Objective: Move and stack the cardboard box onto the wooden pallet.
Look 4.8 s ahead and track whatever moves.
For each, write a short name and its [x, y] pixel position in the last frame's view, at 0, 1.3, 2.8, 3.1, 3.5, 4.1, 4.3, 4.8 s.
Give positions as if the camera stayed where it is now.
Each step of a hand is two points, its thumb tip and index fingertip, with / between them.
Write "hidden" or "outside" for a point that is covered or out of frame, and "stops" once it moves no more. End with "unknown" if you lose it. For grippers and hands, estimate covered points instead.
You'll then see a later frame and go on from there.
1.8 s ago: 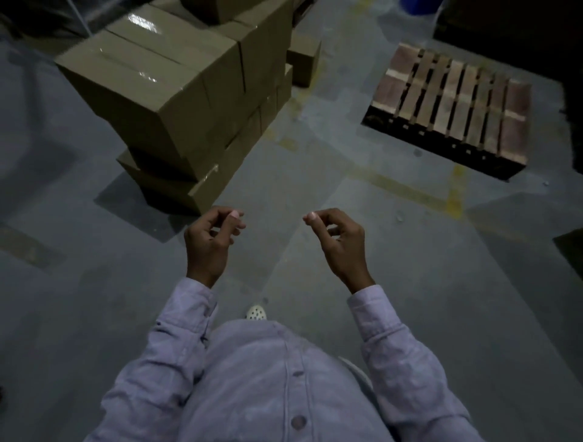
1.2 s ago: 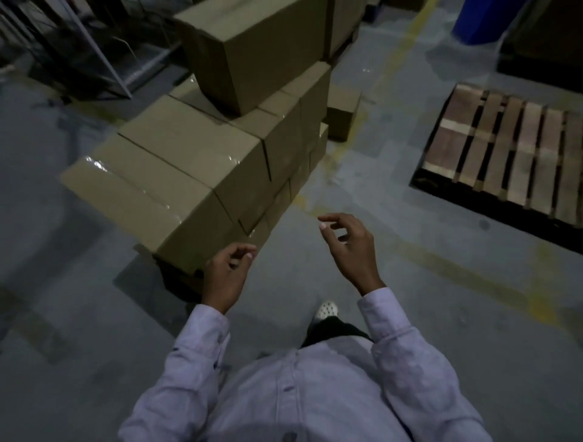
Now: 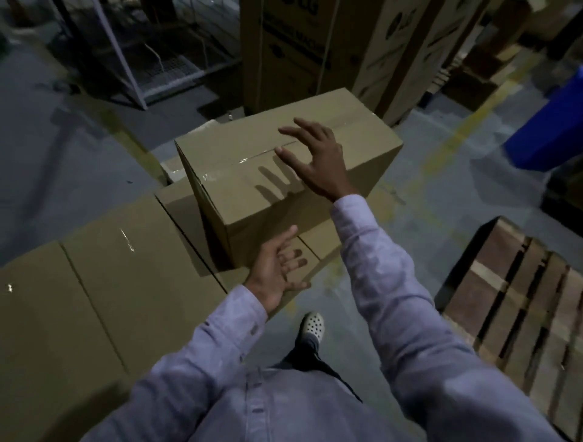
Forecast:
brown cardboard box with clear tape: [284, 173] [265, 168] [556, 242] outside outside [555, 237] [540, 239] [533, 242]
left hand: [298, 227]/[300, 234] [239, 146]/[206, 146] [548, 234]/[538, 200] outside/[582, 229] outside [554, 239]/[556, 223] [539, 241]/[541, 226] [523, 247]/[524, 231]
right hand: [280, 147]/[284, 128] [294, 142]/[297, 125] outside outside outside [582, 253]/outside [562, 255]/[573, 250] [548, 257]/[560, 252]

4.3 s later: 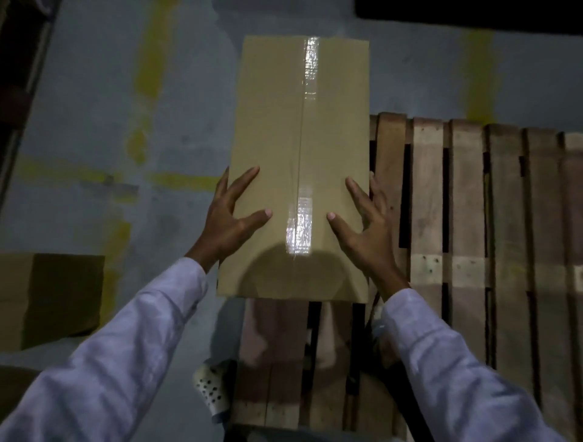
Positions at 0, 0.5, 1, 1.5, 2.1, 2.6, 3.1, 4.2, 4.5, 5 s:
brown cardboard box with clear tape: [301, 167] [310, 160] [312, 136] [314, 129] [316, 119] stops
left hand: [271, 209]/[257, 164] [277, 212]/[267, 166] [270, 197]/[267, 160] [267, 195]/[268, 159] [258, 205]/[251, 170] outside unknown
right hand: [332, 211]/[351, 176] [329, 205]/[348, 173] [325, 192]/[347, 161] [325, 189]/[348, 161] [324, 205]/[340, 178] outside unknown

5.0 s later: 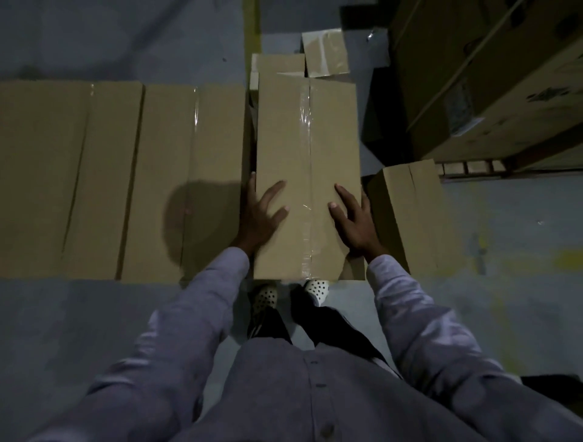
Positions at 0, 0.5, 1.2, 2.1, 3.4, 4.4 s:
brown cardboard box with clear tape: [308, 178] [390, 246] outside outside outside outside
left hand: [288, 204]/[282, 179] [360, 248]/[384, 219] outside outside outside outside/[559, 437]
right hand: [332, 202]/[339, 184] [411, 272]/[439, 253] outside outside outside outside

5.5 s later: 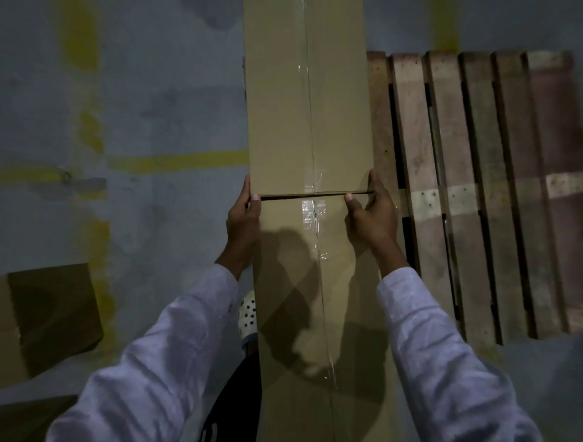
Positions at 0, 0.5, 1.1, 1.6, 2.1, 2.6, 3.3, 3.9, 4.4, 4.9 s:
brown cardboard box with clear tape: [308, 94] [311, 90] [296, 86] [293, 89] [293, 75] stops
brown cardboard box with clear tape: [323, 314] [323, 314] [323, 314] [323, 314] [320, 327] [315, 328] [311, 317] stops
left hand: [258, 192]/[248, 175] [260, 194]/[258, 188] [254, 194]/[252, 186] [250, 195]/[246, 186] [262, 277]/[251, 259] [259, 292]/[248, 272] [264, 296]/[235, 280] unknown
right hand: [348, 192]/[374, 168] [349, 186]/[375, 166] [342, 182]/[370, 159] [338, 184]/[365, 162] [352, 257]/[388, 247] [343, 277]/[381, 256] [349, 296]/[386, 268] outside unknown

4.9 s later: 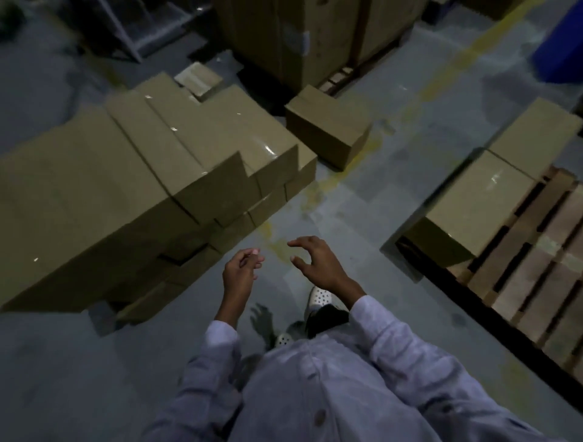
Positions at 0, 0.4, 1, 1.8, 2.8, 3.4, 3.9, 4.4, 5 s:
cardboard box with pink mark: [178, 141] [178, 141] [178, 141] [181, 136] [356, 151] [518, 195] outside outside [578, 175]
left hand: [255, 249]/[260, 248] [187, 231]/[186, 229] [156, 162]/[148, 161] [171, 149]/[156, 143] [322, 120]/[335, 105] [492, 175]/[514, 157] outside outside [528, 144]/[518, 131]
right hand: [291, 252]/[289, 240] [231, 202]/[227, 191] [190, 135]/[191, 127] [198, 130]/[201, 108] [370, 155]/[397, 137] [545, 207]/outside outside outside outside

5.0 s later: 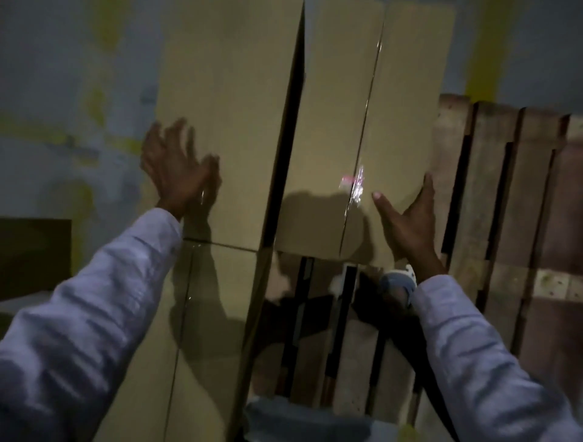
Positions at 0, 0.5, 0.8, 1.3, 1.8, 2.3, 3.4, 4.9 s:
cardboard box with pink mark: [363, 132] [344, 140] [346, 140] [346, 144] [347, 132] [349, 133] [345, 140] [345, 139]
left hand: [213, 153]/[182, 124] [179, 162]/[154, 167] [179, 163]/[149, 165] [181, 169]/[144, 165] [252, 209]/[250, 190] [291, 240]/[277, 209] [232, 258]/[230, 232] [286, 253]/[263, 212]
right hand: [376, 190]/[428, 172] [357, 203]/[398, 186] [358, 209]/[399, 189] [357, 219]/[397, 196] [357, 217]/[396, 200] [354, 229]/[393, 214] [354, 240]/[388, 227] [357, 235]/[395, 209]

